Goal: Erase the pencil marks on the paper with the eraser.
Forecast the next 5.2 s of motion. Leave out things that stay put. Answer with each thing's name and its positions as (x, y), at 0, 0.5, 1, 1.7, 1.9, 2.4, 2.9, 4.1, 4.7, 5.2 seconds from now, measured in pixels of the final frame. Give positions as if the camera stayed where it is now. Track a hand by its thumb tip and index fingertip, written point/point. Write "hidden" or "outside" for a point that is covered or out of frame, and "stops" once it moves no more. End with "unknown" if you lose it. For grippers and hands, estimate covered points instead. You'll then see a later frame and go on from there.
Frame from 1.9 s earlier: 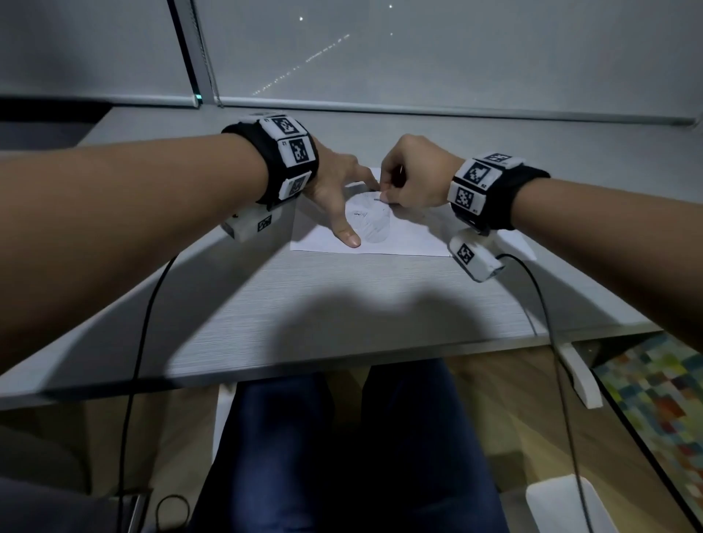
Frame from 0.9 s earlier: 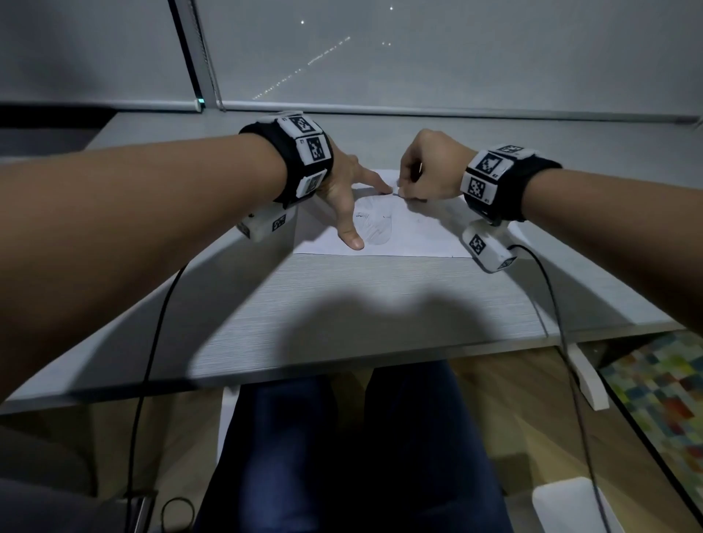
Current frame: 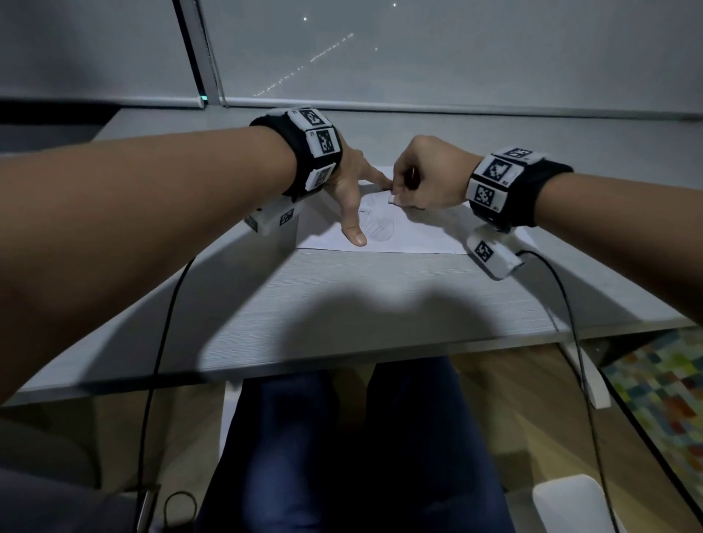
white sheet of paper: (410, 220) (410, 220) (410, 220) (394, 206) (395, 191) (403, 192) stops
small white eraser: (391, 199) (389, 208) (389, 219) (403, 183) (402, 190) (387, 208) (385, 202) (408, 193) (407, 207) (413, 210)
left hand: (365, 238)/(388, 173) (366, 239)/(388, 175) (362, 240)/(387, 175) (391, 242)/(388, 187) (394, 231)/(394, 181) (395, 233)/(396, 175) (394, 231)/(394, 172) (405, 233)/(404, 177) (418, 240)/(405, 184) (413, 234)/(407, 182)
right hand: (401, 198)/(402, 202) (394, 207)/(398, 208) (395, 216)/(399, 216) (407, 183)/(415, 180) (408, 191)/(415, 193) (394, 207)/(400, 209) (396, 200)/(398, 203) (415, 191)/(420, 196) (413, 206)/(420, 209) (418, 211)/(425, 213)

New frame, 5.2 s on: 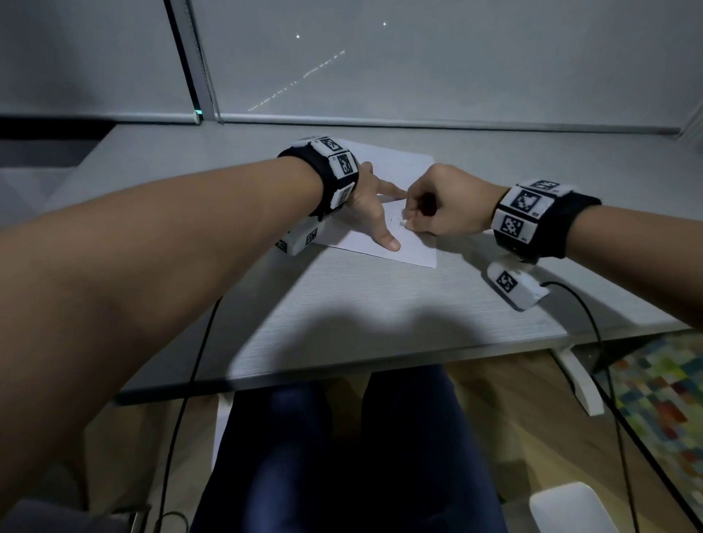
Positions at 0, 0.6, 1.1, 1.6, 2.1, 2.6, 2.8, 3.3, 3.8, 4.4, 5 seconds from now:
white sheet of paper: (389, 207) (389, 207) (389, 207) (389, 207) (389, 207) (389, 207) (390, 206) (383, 214) (388, 237) (385, 230) (385, 230)
small white eraser: (404, 222) (417, 213) (417, 205) (409, 204) (398, 206) (404, 201) (406, 191) (398, 195) (362, 215) (359, 215) (358, 199)
left hand: (404, 245)/(398, 195) (402, 248)/(412, 191) (403, 244)/(412, 186) (408, 244)/(410, 183) (402, 242)/(403, 184) (401, 248)/(399, 174) (389, 251)/(397, 171) (347, 223)/(336, 192) (357, 248)/(353, 191) stops
right hand: (409, 222)/(416, 224) (421, 214)/(427, 216) (421, 207)/(429, 209) (415, 204)/(419, 208) (407, 203)/(408, 208) (410, 200)/(414, 204) (414, 188)/(416, 195) (406, 195)/(413, 198) (368, 213)/(375, 214) (364, 212)/(370, 214) (366, 197)/(369, 201)

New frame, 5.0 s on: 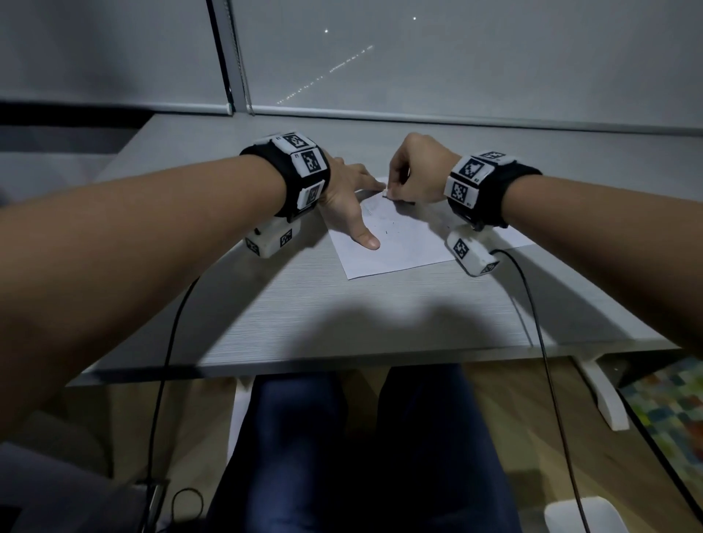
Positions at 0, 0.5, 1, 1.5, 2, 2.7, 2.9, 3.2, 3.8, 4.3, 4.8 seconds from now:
small white eraser: (386, 193) (379, 193) (395, 197) (392, 202) (392, 214) (415, 207) (411, 202) (411, 197) (412, 200) (406, 203) (393, 204)
left hand: (380, 244)/(380, 181) (379, 245)/(379, 183) (380, 247)/(385, 186) (381, 249)/(390, 189) (381, 248)/(390, 186) (383, 243)/(371, 191) (402, 241)/(390, 192) (403, 246)/(397, 190) (400, 244)/(394, 187) (401, 247)/(390, 183) (396, 246)/(375, 187)
right hand: (393, 192)/(397, 196) (388, 194)/(392, 197) (403, 197)/(407, 203) (399, 200)/(405, 204) (396, 211)/(403, 213) (422, 207)/(429, 209) (417, 201)/(422, 202) (417, 197)/(422, 201) (418, 199)/(423, 202) (410, 202)/(418, 205) (398, 203)/(405, 208)

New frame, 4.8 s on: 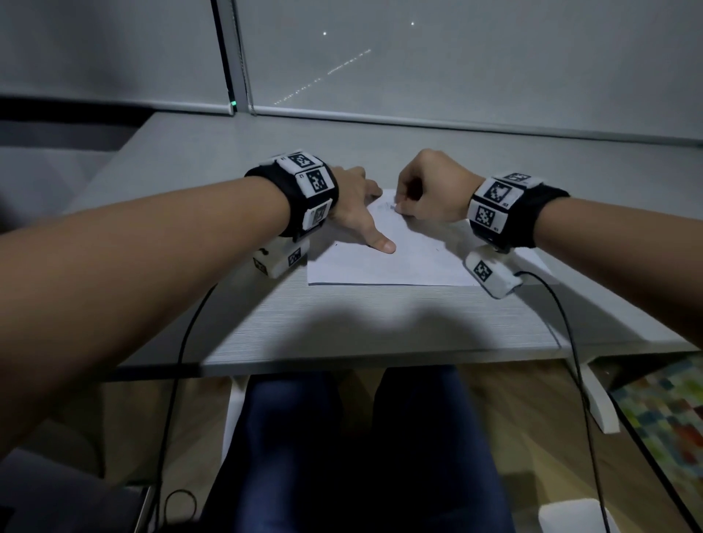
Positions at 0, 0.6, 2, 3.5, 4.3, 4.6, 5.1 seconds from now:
white sheet of paper: (415, 237) (415, 237) (415, 237) (439, 262) (429, 266) stops
small white eraser: (394, 207) (378, 212) (404, 206) (432, 213) (395, 203) (389, 212) (380, 211)
left hand: (398, 248)/(377, 189) (397, 246)/(379, 194) (398, 248)/(391, 189) (383, 235)/(381, 198) (392, 261)/(390, 191) (390, 262)/(373, 204) (383, 255)/(382, 192)
right hand: (400, 206)/(406, 210) (387, 208)/(392, 213) (410, 205)/(415, 208) (443, 214)/(446, 216) (403, 201)/(405, 204) (397, 209)/(401, 213) (391, 207)/(395, 211)

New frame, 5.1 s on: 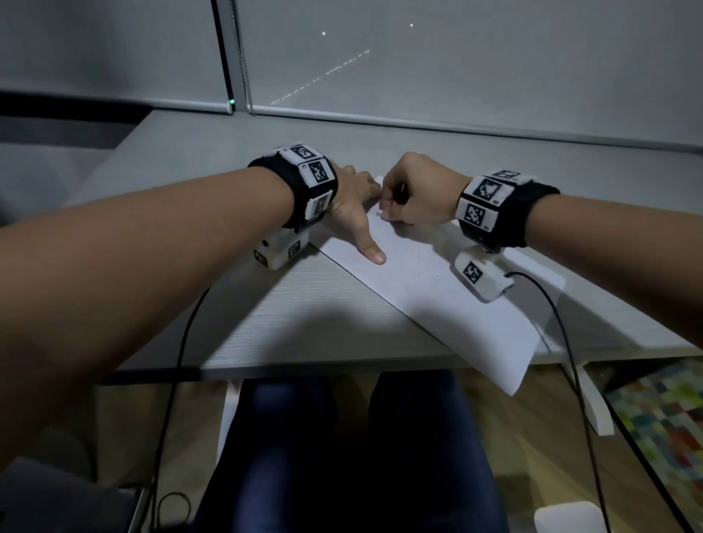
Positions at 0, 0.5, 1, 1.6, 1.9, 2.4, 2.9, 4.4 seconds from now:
white sheet of paper: (427, 268) (427, 268) (440, 256) (438, 259) (438, 259) (438, 259) (435, 240) (408, 241)
small white eraser: (379, 213) (371, 217) (388, 199) (379, 203) (371, 219) (385, 215) (437, 204) (429, 206)
left hand: (382, 258)/(382, 194) (383, 260)/(377, 204) (381, 248)/(374, 192) (362, 244)/(375, 188) (359, 240)/(371, 193) (358, 247)/(373, 182) (370, 266)/(344, 210) (337, 269)/(352, 197)
right hand: (390, 210)/(394, 214) (382, 214)/(383, 218) (396, 198)/(399, 201) (386, 203)/(389, 205) (381, 220)/(384, 221) (391, 215)/(398, 217) (445, 207)/(448, 208) (442, 217)/(443, 217)

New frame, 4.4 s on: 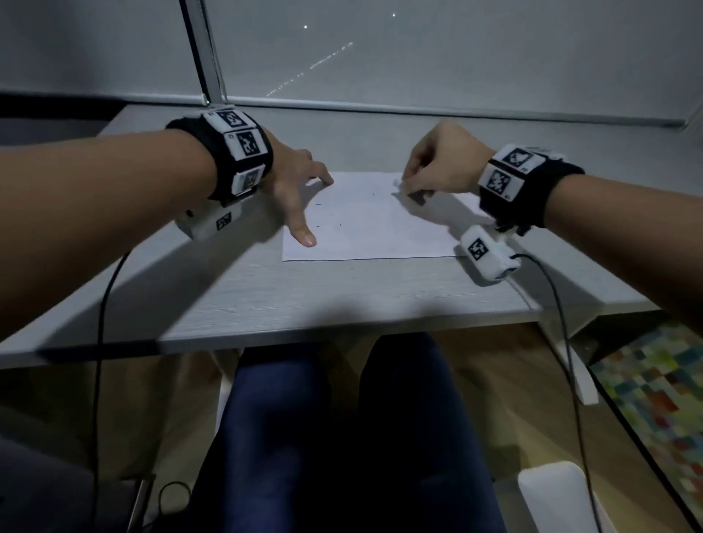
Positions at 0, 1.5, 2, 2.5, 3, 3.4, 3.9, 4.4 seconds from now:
white sheet of paper: (379, 217) (361, 215) (368, 208) stops
small white eraser: (398, 182) (464, 194) (395, 201) (408, 193) (395, 187) (376, 190) (446, 170) hidden
left hand: (311, 245)/(325, 178) (266, 244)/(292, 178) (357, 224)/(351, 164) (379, 237)/(385, 186) (377, 237)/(373, 177) (384, 237)/(350, 188) (373, 236)/(341, 191) (380, 207)/(354, 160)
right hand: (411, 192)/(412, 192) (458, 201)/(474, 194) (400, 204)/(406, 202) (419, 200)/(421, 198) (409, 192)/(411, 193) (388, 193)/(392, 193) (452, 175)/(456, 170) (451, 169)/(466, 175)

